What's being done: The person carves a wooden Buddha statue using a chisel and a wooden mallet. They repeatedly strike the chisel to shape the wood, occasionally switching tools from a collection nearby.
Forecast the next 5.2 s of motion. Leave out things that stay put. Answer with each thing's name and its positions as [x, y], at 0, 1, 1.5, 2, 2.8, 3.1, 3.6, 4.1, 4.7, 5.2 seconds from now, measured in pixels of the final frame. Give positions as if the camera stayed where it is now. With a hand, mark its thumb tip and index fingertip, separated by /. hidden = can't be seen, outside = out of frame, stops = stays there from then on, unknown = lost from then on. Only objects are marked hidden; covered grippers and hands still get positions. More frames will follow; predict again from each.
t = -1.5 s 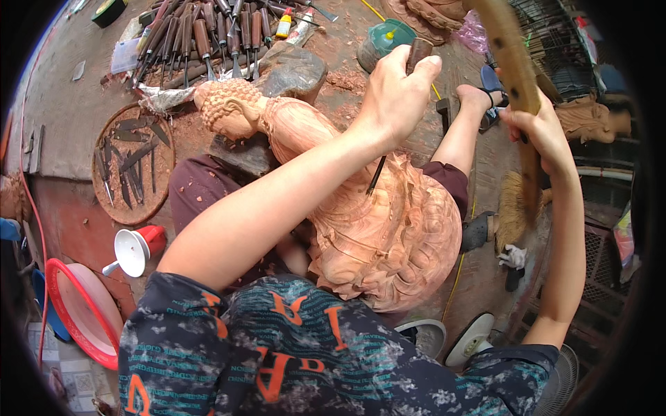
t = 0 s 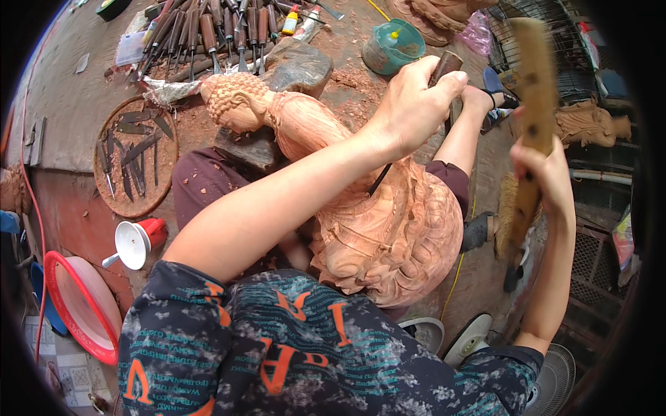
flat wooden mallet with holes: [533, 140] [521, 176] [476, 265] [464, 271] [440, 365] [428, 335] [492, 281] [479, 277] [523, 181] [549, 128]
chisel with dark brown wooden handle: [421, 112] [432, 117] [406, 298] [366, 285] [378, 269] [394, 260] [454, 238] [419, 110] [415, 111] [432, 121]
left hand: [464, 77]/[445, 92] [497, 102]/[467, 96] [430, 337]/[430, 319] [412, 330]/[393, 309] [424, 303]/[403, 290] [435, 293]/[421, 281] [503, 253]/[529, 221] [460, 60]/[456, 79] [466, 72]/[455, 95] [475, 91]/[468, 105]
right hand: [515, 158]/[511, 118] [501, 211]/[508, 177] [442, 278]/[460, 250] [431, 287]/[454, 262] [440, 311]/[462, 317] [436, 303]/[455, 301] [444, 288]/[471, 262] [446, 282]/[466, 262] [509, 198]/[515, 156] [534, 168]/[536, 120]

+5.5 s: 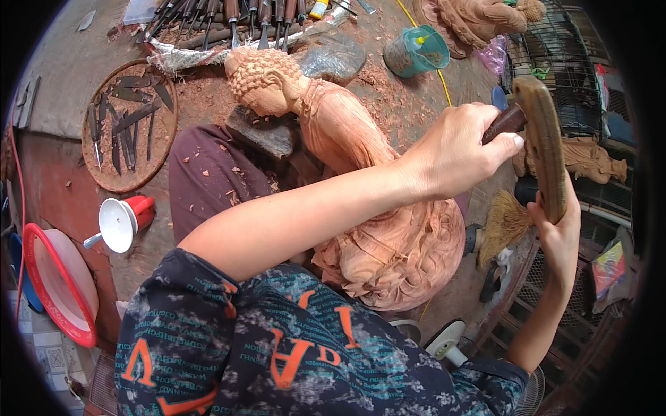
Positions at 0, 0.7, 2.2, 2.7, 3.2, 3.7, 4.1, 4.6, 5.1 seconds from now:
flat wooden mallet with holes: [549, 172] [568, 223] [568, 219] [572, 232] [578, 264] [570, 303] [551, 335] [543, 351] [541, 348]
chisel with dark brown wooden handle: [468, 149] [471, 174] [470, 174] [472, 188] [462, 210] [449, 242] [438, 268] [437, 267] [435, 264]
left hand: [520, 141]/[507, 145] [525, 174]/[507, 170] [512, 175]/[506, 127] [513, 196]/[513, 144] [513, 225]/[517, 178] [493, 284]/[508, 228] [469, 318]/[495, 269] [467, 329]/[491, 285] [470, 319]/[482, 279]
right hand: [539, 203]/[547, 172] [547, 216]/[564, 185] [543, 229]/[568, 191] [544, 241]/[564, 219] [547, 256]/[587, 226] [541, 283]/[580, 263] [523, 307]/[550, 293] [517, 317]/[551, 308] [512, 312]/[538, 302]

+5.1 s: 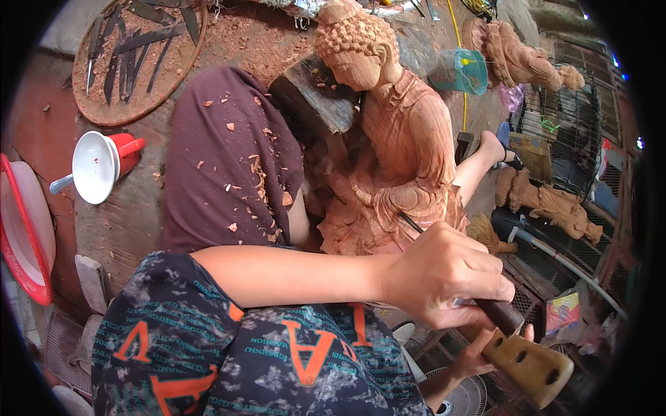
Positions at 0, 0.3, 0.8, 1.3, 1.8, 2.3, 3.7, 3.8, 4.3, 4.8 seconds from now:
flat wooden mallet with holes: [515, 359] [502, 365] [488, 370] [526, 302] [556, 281] [566, 284] [562, 278] [570, 291] [569, 296] [565, 320]
chisel with dark brown wooden handle: [465, 276] [454, 281] [436, 300] [504, 244] [505, 215] [506, 221] [499, 221] [501, 223] [495, 230] [496, 244]
left hand: [486, 327]/[505, 295] [469, 337]/[492, 307] [463, 338]/[477, 317] [531, 269]/[554, 238] [533, 229]/[551, 180] [531, 237]/[551, 186] [540, 244]/[554, 191] [537, 244]/[552, 192] [526, 251]/[548, 205] [526, 276]/[541, 231]
right hand: [495, 325]/[516, 321] [480, 332]/[514, 326] [469, 338]/[496, 330] [501, 294]/[525, 277] [530, 273]/[559, 252] [539, 277]/[569, 253] [533, 289]/[558, 266] [535, 287]/[554, 267] [529, 298]/[556, 274] [533, 308]/[571, 287]

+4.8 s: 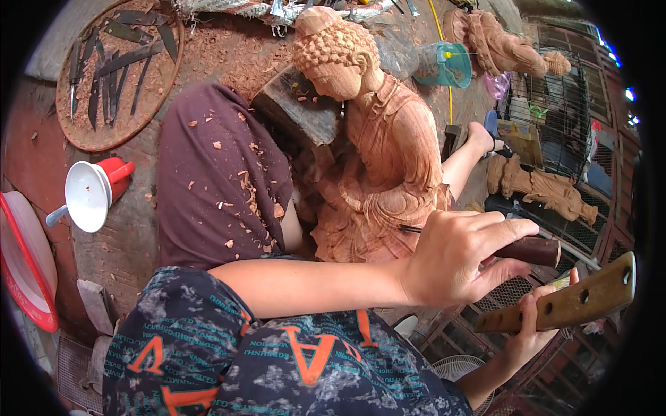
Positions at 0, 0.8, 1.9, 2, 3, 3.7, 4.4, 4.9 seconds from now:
wooden Buddha statue: [383, 177] [383, 177] [383, 177] [383, 177] [383, 177] [381, 187] [400, 196] [371, 179]
flat wooden mallet with holes: [562, 307] [529, 304] [437, 291] [437, 291] [422, 289] [407, 289] [425, 279] [364, 311]
chisel with dark brown wooden handle: [486, 242] [469, 258] [340, 230] [340, 230] [261, 50] [256, 34] [289, 39] [282, 87]
left hand: [518, 272]/[531, 228] [492, 291]/[510, 253] [363, 246]/[366, 214] [362, 245]/[365, 214] [311, 65]/[292, 22] [286, 27]/[278, 32] [335, 38]/[310, 49] [299, 83]/[306, 69]
right hand: [530, 298]/[566, 274] [508, 309]/[531, 289] [409, 304]/[424, 271] [407, 304]/[424, 271] [398, 299]/[404, 286] [385, 304]/[394, 280] [422, 278]/[419, 264] [398, 268]/[393, 254]

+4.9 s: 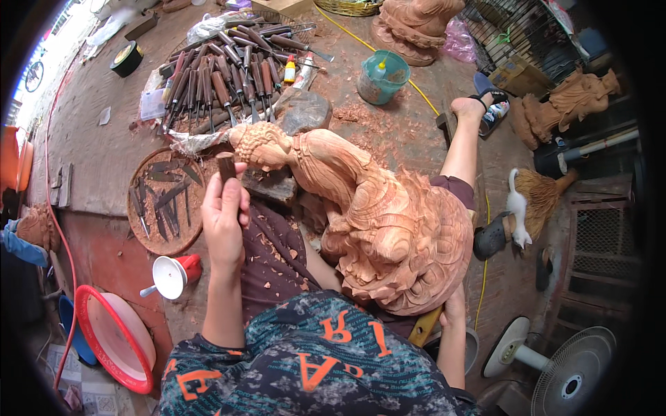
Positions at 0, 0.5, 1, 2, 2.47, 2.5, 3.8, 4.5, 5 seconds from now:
flat wooden mallet with holes: [425, 328] [423, 327] [424, 327] [511, 88] [511, 83] [500, 83] [513, 102] [555, 167] [547, 160]
chisel with dark brown wooden handle: [229, 182] [299, 111] [361, 96] [371, 88] [368, 87] [369, 87] [411, 107] [433, 116] [426, 128]
left hand: [231, 177]/[241, 165] [283, 90]/[297, 64] [358, 52]/[368, 41] [396, 45]/[383, 50] [395, 45]/[382, 49] [396, 45]/[384, 48] [455, 86]/[453, 67] [481, 113]/[472, 101] [479, 129]/[470, 117]
right hand: [443, 274]/[438, 262] [441, 273]/[437, 260] [437, 277]/[435, 264] [513, 100]/[500, 59] [496, 97]/[475, 33] [497, 98]/[477, 33] [523, 140]/[524, 105] [528, 168]/[534, 130] [519, 181]/[531, 141]

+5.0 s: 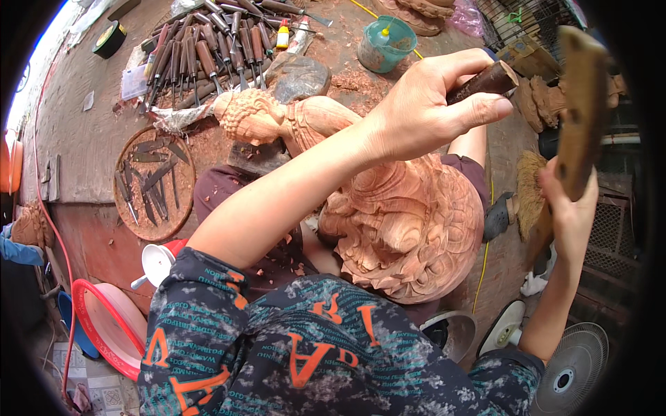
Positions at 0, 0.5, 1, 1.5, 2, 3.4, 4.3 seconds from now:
flat wooden mallet with holes: [570, 156] [575, 158] [517, 152] [469, 194] stops
chisel with dark brown wooden handle: [450, 104] [454, 124] [419, 110] [378, 145] [247, 164] hidden hidden
left hand: [513, 114]/[500, 98] [506, 143]/[501, 120] [451, 136]/[455, 112] [401, 163]/[415, 115] [262, 174]/[268, 143] [171, 101]/[176, 94] [186, 80]/[183, 74]
right hand: [539, 173]/[555, 133] [546, 193]/[568, 151] [542, 184]/[557, 149] [486, 219]/[503, 173] [472, 229]/[493, 192] [473, 223]/[492, 192] [474, 222]/[492, 192]

